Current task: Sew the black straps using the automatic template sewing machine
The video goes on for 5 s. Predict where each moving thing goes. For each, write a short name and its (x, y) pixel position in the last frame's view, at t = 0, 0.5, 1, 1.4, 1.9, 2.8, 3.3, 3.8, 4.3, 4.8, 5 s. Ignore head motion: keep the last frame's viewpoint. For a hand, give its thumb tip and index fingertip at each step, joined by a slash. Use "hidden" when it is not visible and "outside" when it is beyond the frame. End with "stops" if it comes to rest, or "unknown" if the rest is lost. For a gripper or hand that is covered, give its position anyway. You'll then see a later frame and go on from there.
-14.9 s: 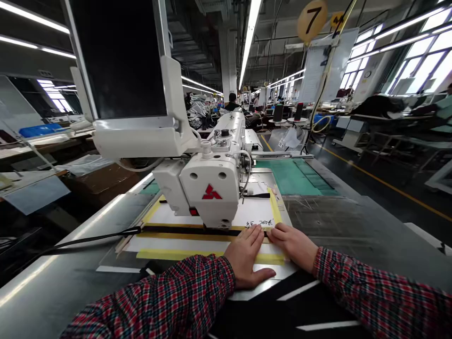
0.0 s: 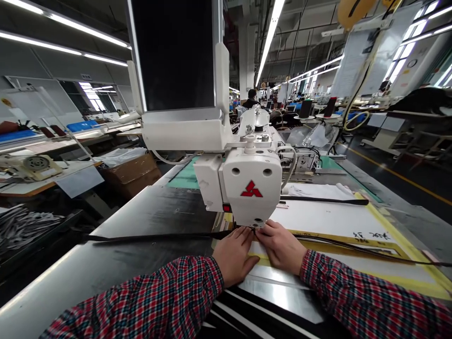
long black strap: (253, 232) (260, 234) (262, 231) (257, 231) (260, 232) (258, 232) (254, 230) (243, 229) (234, 229) (239, 226) (239, 225)
white sewing template with yellow tape: (314, 229) (314, 229) (314, 229) (314, 229) (314, 229) (306, 225) (302, 223) (289, 222) (282, 220) (301, 220) (300, 218)
left hand: (260, 260)/(257, 235) (259, 257)/(255, 233) (258, 258)/(255, 233) (258, 257)/(255, 233) (259, 258)/(255, 233) (256, 259)/(254, 231) (250, 257)/(249, 232) (233, 254)/(235, 229) (222, 251)/(228, 228) (280, 265)/(280, 235) (285, 257)/(282, 232)
right hand: (264, 245)/(255, 241) (275, 246)/(267, 237) (272, 251)/(277, 245) (262, 248)/(262, 241) (279, 246)/(276, 241) (295, 246)/(288, 237) (288, 246)/(282, 237) (271, 244)/(269, 238) (264, 238)/(261, 236) (294, 228)/(291, 236) (302, 232)/(292, 233)

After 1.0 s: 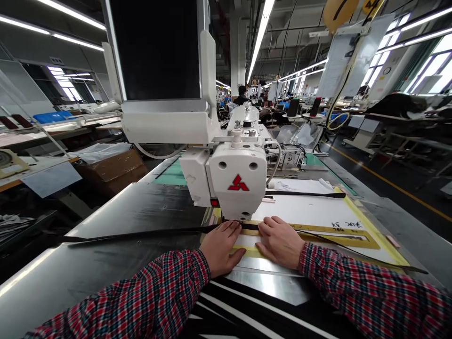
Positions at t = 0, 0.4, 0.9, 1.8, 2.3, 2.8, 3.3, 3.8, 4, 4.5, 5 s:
long black strap: (249, 226) (244, 226) (248, 227) (245, 227) (242, 225) (231, 225) (222, 225) (227, 222) stops
white sewing template with yellow tape: (295, 218) (295, 218) (295, 218) (287, 218) (284, 216) (272, 215) (266, 214) (284, 213) stops
left hand: (245, 251)/(243, 228) (245, 250)/(243, 228) (246, 251)/(242, 228) (243, 252)/(242, 226) (237, 251)/(237, 227) (220, 249)/(223, 225) (210, 247)/(216, 224) (265, 257)/(266, 228) (270, 249)/(268, 226) (280, 253)/(276, 227) (282, 255)/(279, 229)
right hand: (258, 244)/(263, 238) (249, 242)/(249, 235) (265, 239)/(262, 234) (279, 238)/(274, 230) (273, 238)/(268, 230) (257, 237)/(255, 232) (250, 232)/(248, 231) (279, 222)/(276, 229) (286, 226)/(277, 227) (285, 233)/(279, 226) (290, 234)/(284, 229)

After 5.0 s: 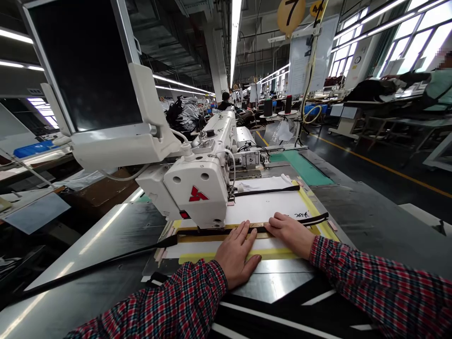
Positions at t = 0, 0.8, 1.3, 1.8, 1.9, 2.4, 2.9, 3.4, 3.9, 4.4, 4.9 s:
long black strap: (209, 232) (207, 232) (198, 232) (193, 235) (191, 234) (178, 235) (162, 236) (154, 238) (164, 235) (171, 234) (171, 233)
white sewing template with yellow tape: (251, 217) (249, 216) (247, 219) (243, 221) (241, 221) (229, 226) (214, 230) (205, 230) (205, 229) (209, 231) (211, 229)
left hand: (260, 256)/(258, 230) (275, 263)/(265, 229) (222, 262)/(219, 234) (222, 262)/(219, 234) (218, 263)/(216, 234) (200, 263)/(202, 235) (183, 257)/(189, 235) (173, 252)/(182, 236) (248, 264)/(246, 232) (260, 259)/(253, 229) (266, 262)/(257, 229)
right hand: (270, 233)/(265, 229) (274, 235)/(272, 235) (274, 236)/(271, 236) (272, 236)/(266, 234) (269, 236)/(262, 233) (254, 239)/(253, 238) (240, 239)/(236, 235) (238, 234)/(230, 234) (262, 226)/(255, 231) (260, 236)/(260, 236) (269, 235)/(264, 231)

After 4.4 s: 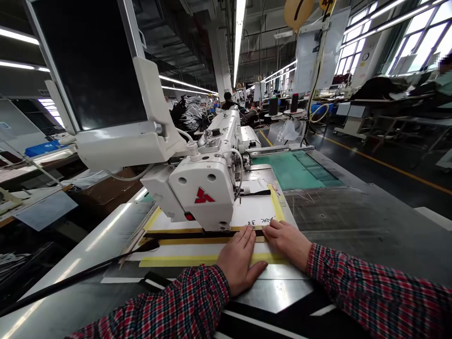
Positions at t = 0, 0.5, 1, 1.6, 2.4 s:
long black strap: (175, 235) (176, 234) (170, 238) (160, 239) (142, 239)
white sewing template with yellow tape: (214, 233) (215, 231) (213, 232) (207, 232) (188, 228)
left hand: (267, 263)/(259, 232) (274, 267)/(263, 231) (243, 281)/(246, 245) (222, 266)/(219, 234) (194, 266)/(197, 236)
right hand: (267, 239)/(266, 239) (276, 238)/(271, 234) (275, 238)/(268, 234) (274, 238)/(265, 235) (248, 239)/(242, 235)

